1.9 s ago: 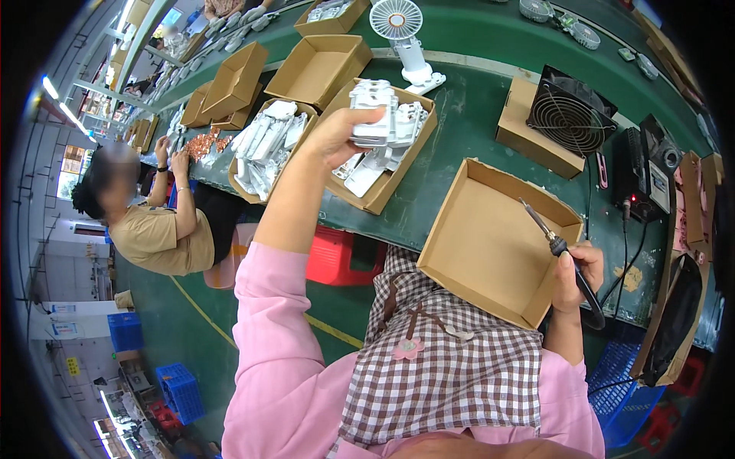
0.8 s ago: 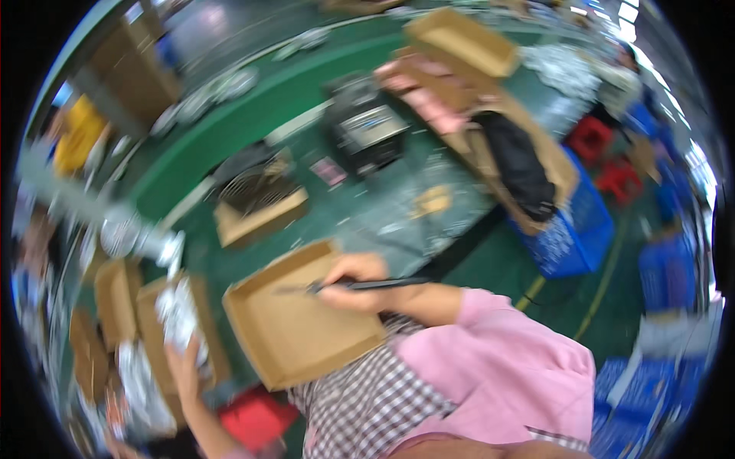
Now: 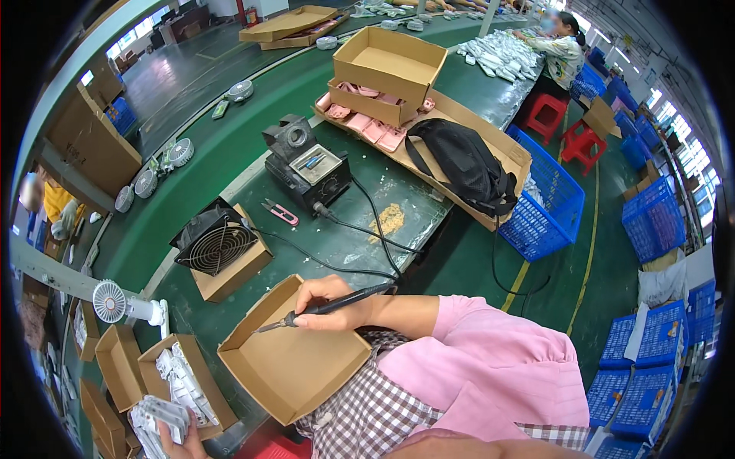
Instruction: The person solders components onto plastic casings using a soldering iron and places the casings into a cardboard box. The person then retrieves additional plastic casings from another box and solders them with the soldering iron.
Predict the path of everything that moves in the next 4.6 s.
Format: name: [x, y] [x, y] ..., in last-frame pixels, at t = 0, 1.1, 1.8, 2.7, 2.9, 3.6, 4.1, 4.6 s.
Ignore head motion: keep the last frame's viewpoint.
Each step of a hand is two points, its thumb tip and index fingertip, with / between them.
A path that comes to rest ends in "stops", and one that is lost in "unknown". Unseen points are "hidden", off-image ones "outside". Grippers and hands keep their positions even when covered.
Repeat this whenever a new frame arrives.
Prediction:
black soldering iron: [322, 309] [307, 309] [308, 309] [302, 314] [300, 311] [304, 312] stops
stack of white plastic casings: [163, 418] [235, 336] [237, 334] [238, 336] [238, 335] [238, 341] [227, 343] [225, 346]
left hand: [159, 421]/[156, 407] [250, 334]/[224, 323] [252, 332]/[227, 324] [256, 334]/[226, 324] [257, 332]/[226, 320] [251, 342]/[222, 326] [233, 347]/[217, 330] [229, 347]/[207, 339]
right hand: [301, 323]/[304, 313] [294, 310]/[303, 302] [289, 308]/[302, 306] [287, 312]/[298, 310] [287, 309]/[297, 306] [288, 315]/[295, 310] stops

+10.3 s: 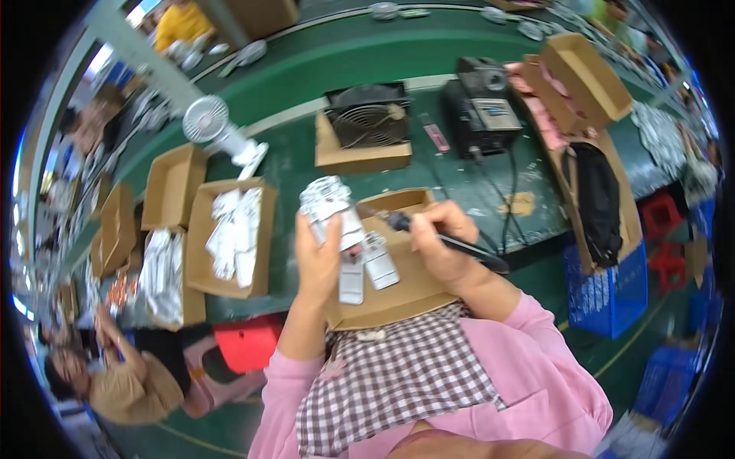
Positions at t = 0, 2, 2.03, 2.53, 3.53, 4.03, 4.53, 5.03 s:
stack of white plastic casings: [330, 209] [335, 213] [334, 213] [334, 214] [331, 216] [335, 217] [336, 218] [345, 226]
left hand: [335, 216]/[330, 206] [343, 221]/[329, 202] [343, 221]/[329, 202] [331, 214]/[337, 200] [333, 217]/[335, 207] [339, 218]/[337, 206] [339, 219]/[338, 208] [355, 227]/[345, 209]

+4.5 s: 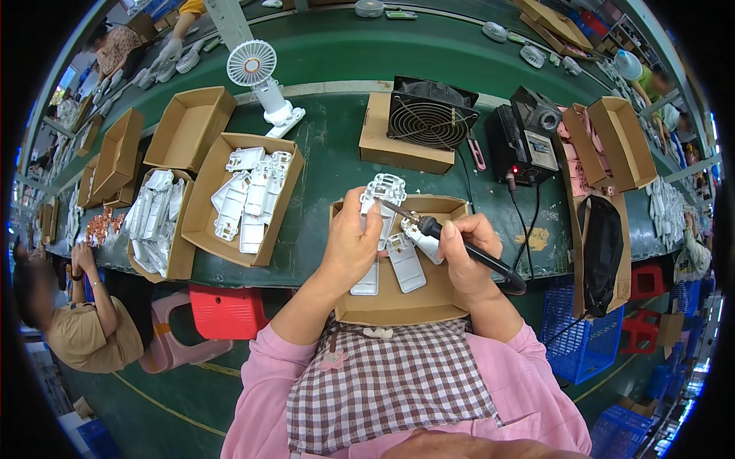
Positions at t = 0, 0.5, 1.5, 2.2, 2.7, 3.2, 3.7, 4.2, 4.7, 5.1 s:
black soldering iron: [448, 236] [466, 240] [452, 239] [450, 239] [451, 238] [459, 237] [466, 236] [459, 230] stops
stack of white plastic casings: [381, 205] [385, 216] [373, 210] [373, 211] [376, 213] [379, 214] [388, 251] stops
left hand: [378, 207]/[377, 194] [390, 219]/[382, 198] [375, 203]/[380, 202] [374, 204]/[379, 203] [378, 206]/[383, 207] [380, 207]/[385, 209] [359, 222]/[354, 202] [228, 206]/[224, 186] [248, 187]/[241, 192] [267, 192]/[261, 184]
right hand: [443, 228]/[448, 233] [467, 231]/[472, 233] [450, 229]/[456, 236] stops

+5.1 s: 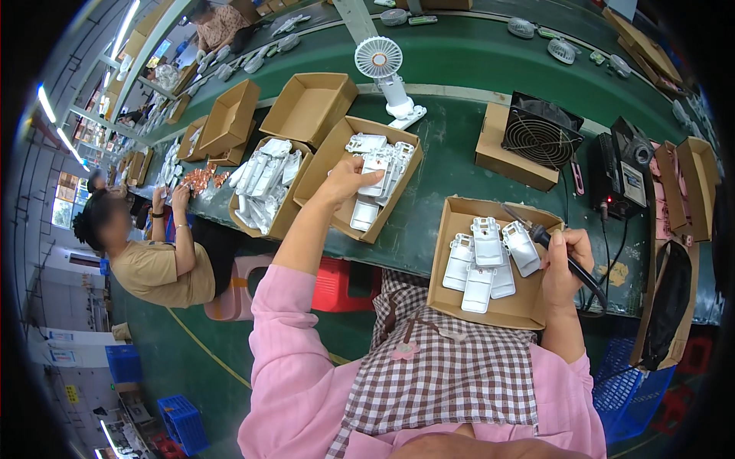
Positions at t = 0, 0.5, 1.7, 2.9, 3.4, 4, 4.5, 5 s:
black soldering iron: [550, 244] [548, 244] [561, 247] [549, 257] [553, 256] [549, 253] [565, 259] [549, 255]
stack of white plastic casings: [374, 174] [379, 170] [410, 168] [490, 206] [491, 207] [490, 208] [486, 204] [479, 196]
left hand: [383, 177]/[377, 169] [393, 178]/[377, 180] [408, 176]/[422, 161] [495, 221]/[488, 198] [496, 223]/[489, 200] [495, 223]/[489, 199] [499, 228]/[484, 195] [480, 211]/[472, 189]
right hand: [557, 233]/[557, 243] [554, 234]/[556, 244] [569, 237]/[567, 246] [551, 246]/[553, 254] [556, 245]/[557, 253] [552, 241]/[552, 250] [577, 255]/[573, 250] [552, 246]/[553, 252]

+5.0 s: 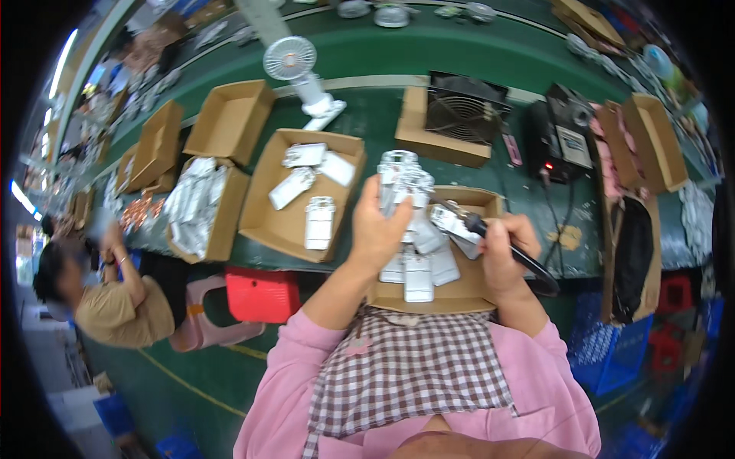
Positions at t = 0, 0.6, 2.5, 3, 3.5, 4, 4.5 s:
black soldering iron: [489, 234] [484, 234] [494, 234] [487, 231] [486, 232] [501, 233] [507, 232]
left hand: [409, 200]/[399, 179] [409, 199]/[403, 179] [417, 203]/[401, 181] [412, 201]/[401, 180] [414, 203]/[402, 180] [418, 202]/[405, 179] [424, 209]/[409, 174]
right hand: [491, 225]/[493, 230] [483, 223]/[486, 227] [501, 222]/[502, 228] [487, 219]/[492, 228] [487, 219]/[491, 228] [511, 224]/[509, 232] [518, 225]/[515, 230]

